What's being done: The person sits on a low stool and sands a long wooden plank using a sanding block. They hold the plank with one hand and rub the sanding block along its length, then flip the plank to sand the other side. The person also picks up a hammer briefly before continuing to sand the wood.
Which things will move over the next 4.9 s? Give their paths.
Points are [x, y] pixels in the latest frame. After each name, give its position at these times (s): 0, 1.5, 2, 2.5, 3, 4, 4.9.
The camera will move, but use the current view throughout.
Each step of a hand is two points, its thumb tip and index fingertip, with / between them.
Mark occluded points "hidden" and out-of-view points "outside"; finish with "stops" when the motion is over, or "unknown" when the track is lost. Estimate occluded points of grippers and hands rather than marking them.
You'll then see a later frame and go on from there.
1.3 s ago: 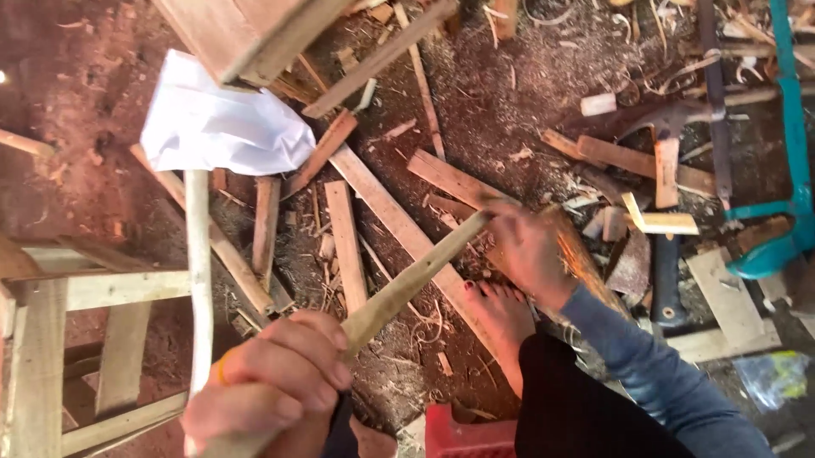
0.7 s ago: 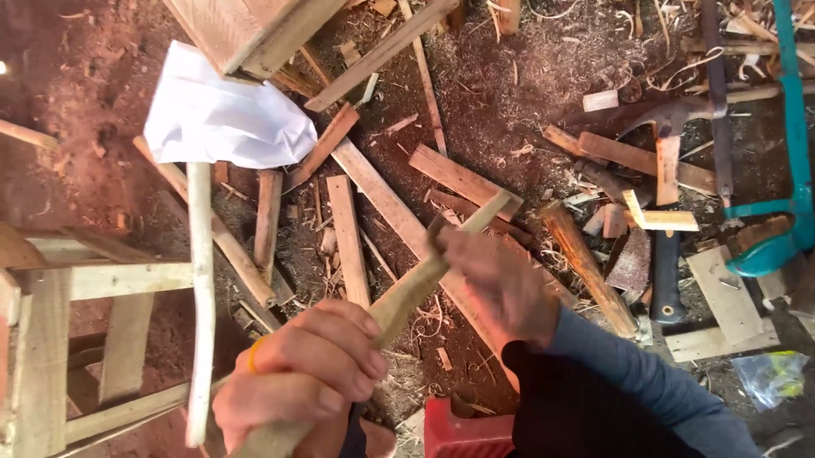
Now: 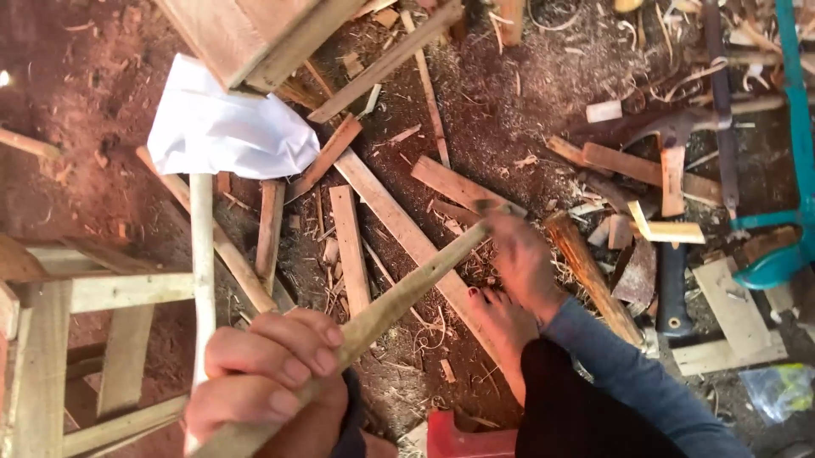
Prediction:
long wooden plank: [379, 312] [378, 326] [370, 330] [354, 313] [373, 296] [346, 313] [332, 296]
reddish-brown sandpaper: [489, 209] [495, 212] [485, 210] [498, 211] [467, 219] [475, 199] [499, 205]
left hand: [260, 421]/[299, 411] [237, 427]/outside [248, 444]/outside outside/[157, 398] [203, 431]/[194, 379] [223, 451]/[195, 419] [167, 440]/[171, 363]
right hand: [487, 255]/[482, 234] [499, 228]/[487, 215] [487, 231]/[475, 221] [507, 221]/[501, 216] [489, 245]/[473, 237] [482, 231]/[470, 219] [504, 218]/[501, 209]

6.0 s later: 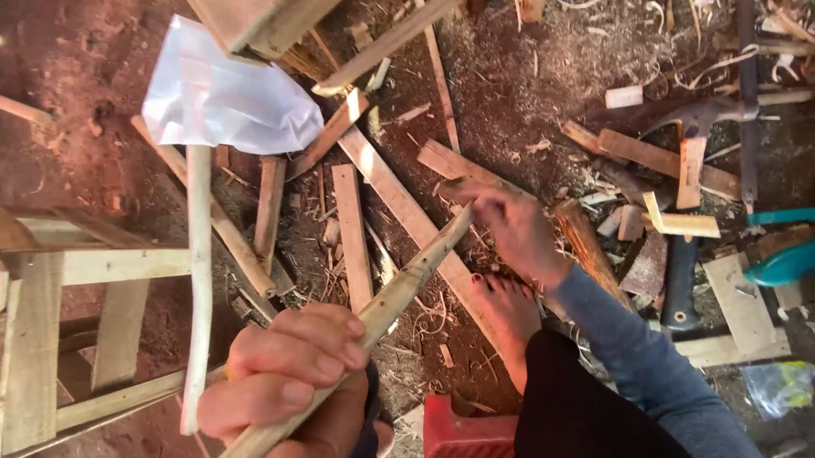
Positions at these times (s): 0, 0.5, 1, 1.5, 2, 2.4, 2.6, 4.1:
long wooden plank: [386, 303] [363, 289] [405, 266] [371, 303] [345, 308] [329, 303] [315, 300] [312, 281]
reddish-brown sandpaper: [456, 191] [497, 197] [443, 217] [425, 232] [465, 206] [457, 212] [473, 193] [443, 204]
left hand: [296, 440]/[298, 400] [336, 338]/[267, 332] [319, 361]/[253, 336] [260, 381]/[227, 375] [261, 382]/[225, 370] [261, 370]/[223, 356] [254, 374]/[218, 354] [275, 310]/[214, 309]
right hand: [491, 218]/[473, 200] [502, 210]/[493, 199] [473, 251]/[456, 230] [454, 268]/[441, 251] [482, 230]/[467, 222] [481, 255]/[464, 228] [481, 220]/[472, 208] [460, 235]/[451, 217]

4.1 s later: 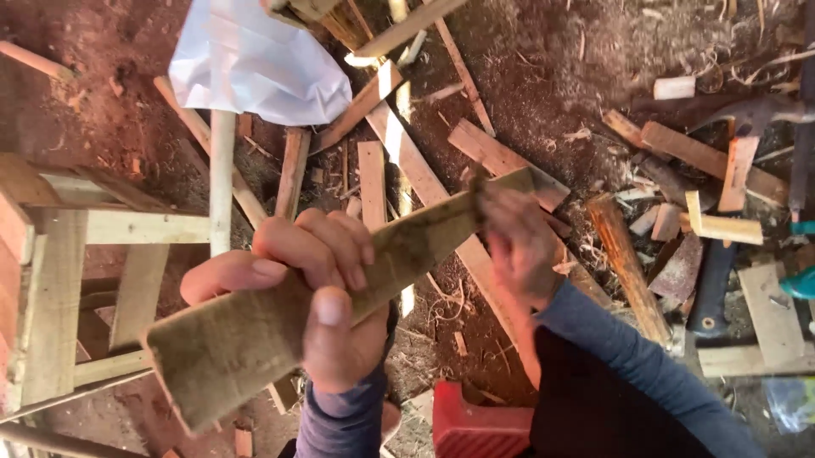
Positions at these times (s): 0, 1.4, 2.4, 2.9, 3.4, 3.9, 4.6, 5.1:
long wooden plank: [388, 261] [428, 271] [404, 268] [399, 173] [501, 189] [484, 208] stops
reddish-brown sandpaper: [478, 191] [522, 179] [531, 193] [557, 230] [614, 255] [604, 274] [613, 241] [583, 236]
short wooden plank: [373, 204] [373, 204] [373, 204] [373, 204] [373, 204] [373, 204] [362, 254] [371, 218]
left hand: [332, 288]/[266, 281] [398, 348]/[333, 337] [358, 296]/[291, 291] [528, 194]/[521, 193] [494, 273]/[481, 251] [376, 360]/[346, 353] [384, 319]/[367, 300] [401, 283]/[373, 258]
right hand: [492, 225]/[484, 205] [523, 193]/[519, 174] [535, 204]/[526, 192] [565, 247]/[555, 258] [614, 272]/[618, 261] [489, 317]/[486, 310] [606, 265]/[616, 255] [568, 247]/[589, 248]

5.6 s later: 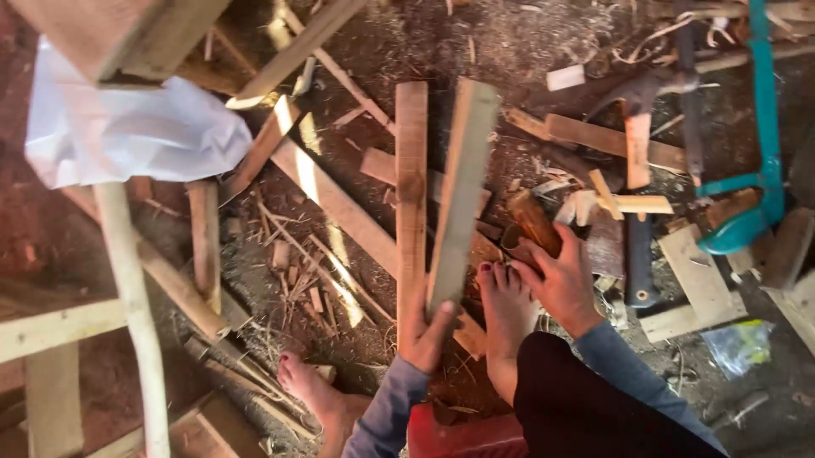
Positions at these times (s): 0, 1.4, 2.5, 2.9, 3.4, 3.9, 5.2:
long wooden plank: [411, 210] [411, 210] [411, 210] [419, 229] [397, 251] stops
reddish-brown sandpaper: [516, 238] [465, 223] [519, 235] stops
short wooden plank: [461, 197] [464, 269] [458, 271] [458, 271] [458, 271] [460, 242] [457, 241]
claw hammer with black grip: [639, 187] [639, 187] [659, 198] [670, 155] [604, 177] [558, 215] [497, 223]
left hand: [448, 302]/[443, 276] [453, 339]/[448, 328] [443, 357]/[430, 342] [425, 296]/[402, 272] [415, 299]/[404, 288] [461, 291]/[443, 256] [449, 296]/[436, 267]
right hand: [516, 257]/[529, 241] [477, 255]/[465, 244] [654, 240]/[680, 195] [680, 166]/[678, 130] [580, 149]/[595, 144] [521, 209]/[525, 200] [467, 243]/[477, 237]

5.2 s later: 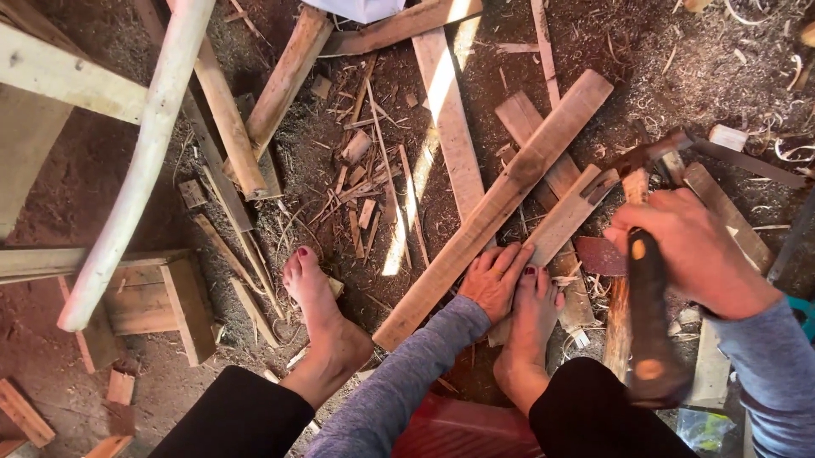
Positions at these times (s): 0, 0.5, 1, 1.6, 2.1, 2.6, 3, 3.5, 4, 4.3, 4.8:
short wooden plank: [551, 232] [552, 229] [552, 227] [559, 221] [562, 238] [562, 238] [562, 238] [562, 238] [562, 238] [562, 238] [535, 246]
claw hammer with black grip: [641, 235] [700, 196] [719, 125] [801, 112] [781, 172] [791, 192] [745, 235] [669, 286] [672, 289] [695, 319] [704, 305]
left hand: [523, 278]/[529, 246] [510, 308]/[513, 273] [515, 304]/[515, 272] [523, 298]/[527, 266] [636, 196]/[631, 174] [644, 228]/[637, 225] [629, 246]/[632, 236] [607, 289]/[601, 281] [645, 341]/[633, 332] [624, 326]/[637, 311] [505, 335]/[513, 302]
right hand: [613, 239]/[622, 239] outside/[781, 269] outside [559, 277]/[569, 269] outside outside [791, 214]/[756, 203] [716, 278]/[699, 254] [692, 290]/[693, 280] [698, 313]/[707, 318] [716, 301]/[754, 295]

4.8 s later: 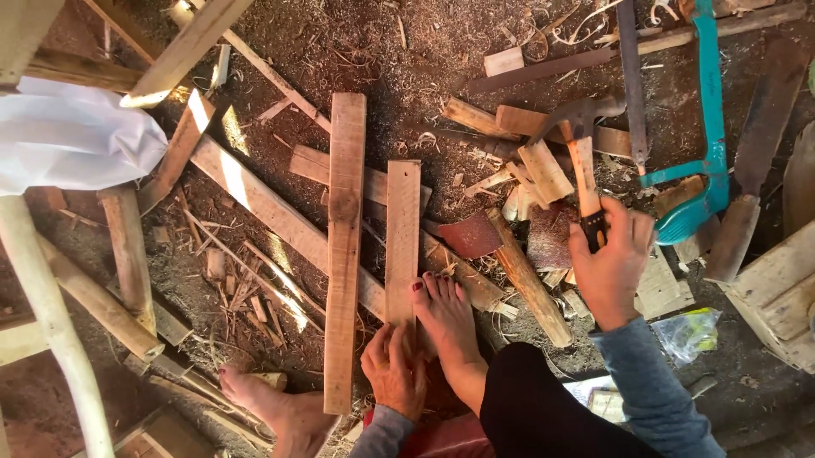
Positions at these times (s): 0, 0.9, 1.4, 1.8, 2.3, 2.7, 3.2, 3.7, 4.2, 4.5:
reddish-brown sandpaper: [471, 235] [447, 243] [406, 169] [403, 163] [407, 161] [402, 167] [400, 164] [407, 177] [400, 166] [407, 250]
short wooden plank: [402, 258] [405, 271] [412, 281] [411, 281] [414, 276] [411, 285] [411, 285] [413, 285] [411, 286] [408, 275]
left hand: [415, 355]/[401, 324] [412, 367]/[406, 355] [426, 353]/[420, 327] [419, 353]/[419, 334] [420, 353]/[419, 332] [418, 355]/[419, 336] [417, 358]/[415, 328] [407, 345]/[417, 324] [407, 349]/[418, 331] [405, 341]/[417, 328]
right hand: [573, 226]/[599, 205] [454, 272]/[455, 260] [407, 198]/[393, 198] [408, 204]/[391, 184] [406, 206]/[394, 187] [402, 209]/[390, 193] [397, 203]/[387, 185] [402, 211]/[403, 207] [403, 205]/[399, 199] [404, 272]/[398, 263]

